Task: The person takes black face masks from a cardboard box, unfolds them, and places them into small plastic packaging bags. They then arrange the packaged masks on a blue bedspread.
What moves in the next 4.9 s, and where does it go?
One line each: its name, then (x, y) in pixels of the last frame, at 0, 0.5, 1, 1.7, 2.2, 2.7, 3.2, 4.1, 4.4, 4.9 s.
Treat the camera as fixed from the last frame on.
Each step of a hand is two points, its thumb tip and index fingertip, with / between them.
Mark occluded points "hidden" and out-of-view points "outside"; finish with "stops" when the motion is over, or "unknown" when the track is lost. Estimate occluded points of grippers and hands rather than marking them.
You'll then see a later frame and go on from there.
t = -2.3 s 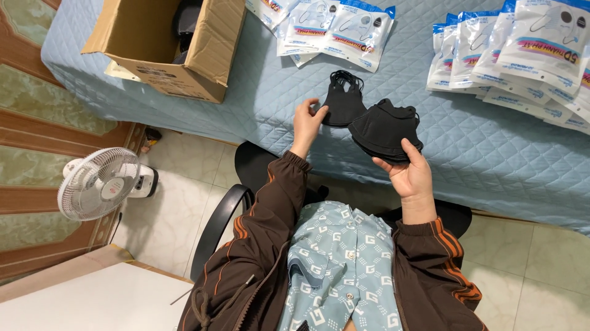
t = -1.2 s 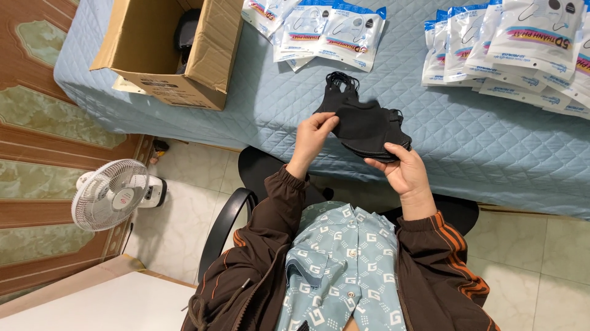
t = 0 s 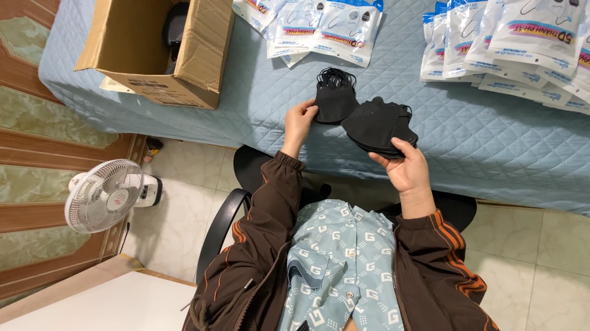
stack of black face masks: (380, 128) (370, 131) (375, 136) (418, 120) (404, 124) (388, 129) (377, 130) (392, 130) stops
black face mask: hidden hidden (368, 128) (322, 78) (335, 103) (336, 105) (336, 101) hidden hidden hidden
black face mask: hidden hidden hidden hidden hidden hidden hidden (322, 103) (318, 99) (338, 102)
left hand: (316, 108)/(315, 100) (331, 108)/(332, 102) (343, 130)/(337, 128) (296, 90)/(295, 81) (316, 108)/(315, 100) (320, 110)/(314, 103) (336, 117)/(339, 108) (296, 108)/(295, 99) (293, 104)/(292, 94) (316, 107)/(314, 97)
right hand: (393, 140)/(391, 134) (386, 141)/(383, 136) (393, 136)/(383, 136) (445, 129)/(431, 123) (430, 133)/(416, 129) (410, 135)/(401, 132) (395, 138)/(392, 135) (409, 137)/(402, 133) stops

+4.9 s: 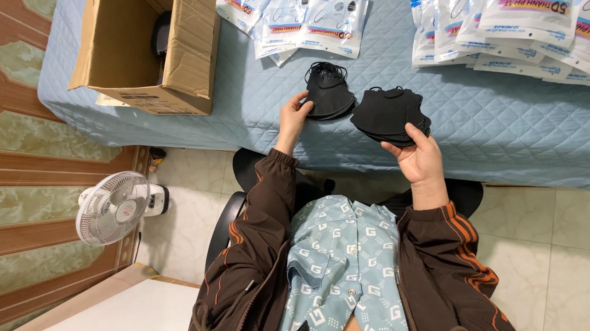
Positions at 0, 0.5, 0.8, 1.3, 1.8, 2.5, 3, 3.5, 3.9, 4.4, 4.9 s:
stack of black face masks: (390, 117) (385, 118) (378, 119) (375, 125) (380, 130) (385, 131) (390, 119) (392, 119) (387, 118) stops
black face mask: hidden hidden hidden (373, 120) (371, 123) (361, 124) (316, 110) (333, 94) (340, 96) stops
left hand: (310, 102)/(308, 92) (313, 103)/(304, 94) (326, 109)/(326, 103) (337, 123)/(335, 122) (335, 126)/(335, 117) (331, 132)/(330, 120) (292, 116)/(291, 108) (310, 101)/(310, 92) (332, 95)/(314, 68) (350, 106)/(338, 80) (355, 110)/(350, 84)
right hand: (409, 127)/(403, 120) (403, 129)/(397, 124) (395, 127)/(390, 121) (387, 135)/(385, 129) (385, 137)/(384, 129) (386, 136)/(386, 128) (402, 132)/(403, 125) (405, 131)/(406, 126) (400, 131)/(401, 125) stops

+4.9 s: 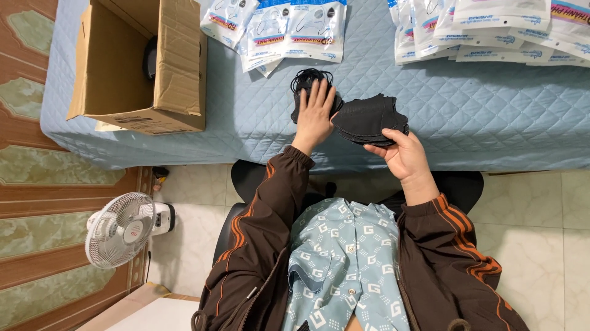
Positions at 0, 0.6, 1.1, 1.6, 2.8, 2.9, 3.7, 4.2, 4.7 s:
stack of black face masks: (370, 120) (364, 120) (357, 135) (354, 134) (365, 116) (365, 116) (355, 120) (350, 128) (359, 121)
black face mask: hidden hidden (348, 124) (343, 127) (304, 82) (308, 82) (310, 99) (310, 99) hidden
black face mask: hidden hidden hidden hidden hidden hidden hidden (331, 128) (295, 124)
left hand: (342, 112)/(335, 87) (324, 101)/(328, 87) (330, 126)/(330, 119) (322, 126)/(324, 114) (284, 92)/(282, 87) (288, 94)/(286, 87) (305, 105)/(306, 97) (311, 121)/(311, 119) (270, 118)/(271, 117)
right hand: (384, 130)/(384, 124) (378, 131)/(377, 123) (375, 133)/(362, 126) (374, 135)/(366, 126) (382, 123)/(381, 119) (383, 123)/(382, 119) (373, 128)/(372, 122) (365, 132)/(363, 129) (377, 124)/(376, 124)

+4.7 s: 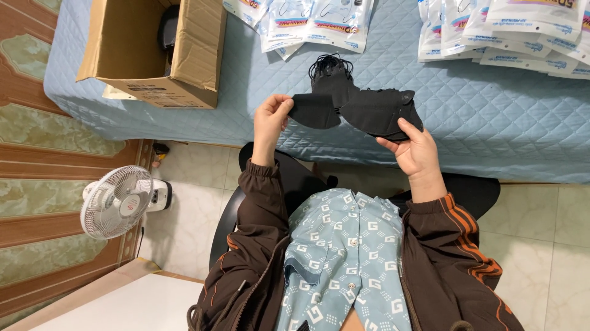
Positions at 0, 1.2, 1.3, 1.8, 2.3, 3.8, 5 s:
stack of black face masks: (382, 113) (377, 107) (375, 105) (367, 104) (380, 87) (365, 100) (381, 100)
black face mask: (314, 110) (328, 84) (328, 84) (328, 84) hidden hidden hidden
black face mask: hidden hidden hidden (351, 101) (313, 83) (329, 75) hidden
black face mask: hidden hidden hidden hidden hidden (353, 95) (322, 89)
left hand: (291, 102)/(291, 101) (321, 94)/(322, 90) (330, 99)/(336, 95) (324, 102)/(325, 97) (291, 88)/(294, 84) (334, 105)/(337, 97) (296, 96)/(298, 89)
right hand: (400, 118)/(398, 117) (396, 113)/(394, 112) (393, 111)/(392, 109) (380, 104)/(376, 103) (398, 89)/(397, 90) (376, 102)/(371, 99) (402, 93)/(399, 89)

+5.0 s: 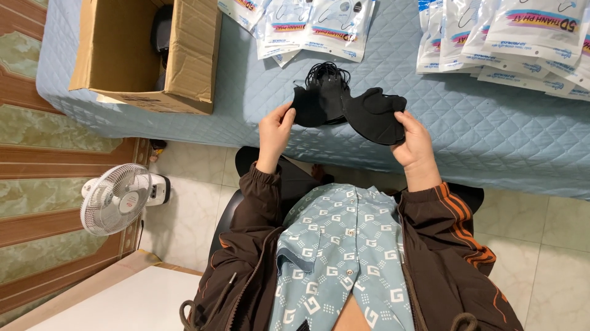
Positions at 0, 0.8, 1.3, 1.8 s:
stack of black face masks: (374, 117) (373, 118) (359, 129) (353, 127)
black face mask: hidden hidden (353, 125) (338, 104)
left hand: (290, 111)/(292, 103) (309, 104)/(301, 94) (339, 124)/(334, 112) (324, 112)/(322, 114)
right hand: (395, 111)/(393, 106) (394, 109)/(391, 108) (375, 115)/(373, 116) (369, 125)/(363, 118)

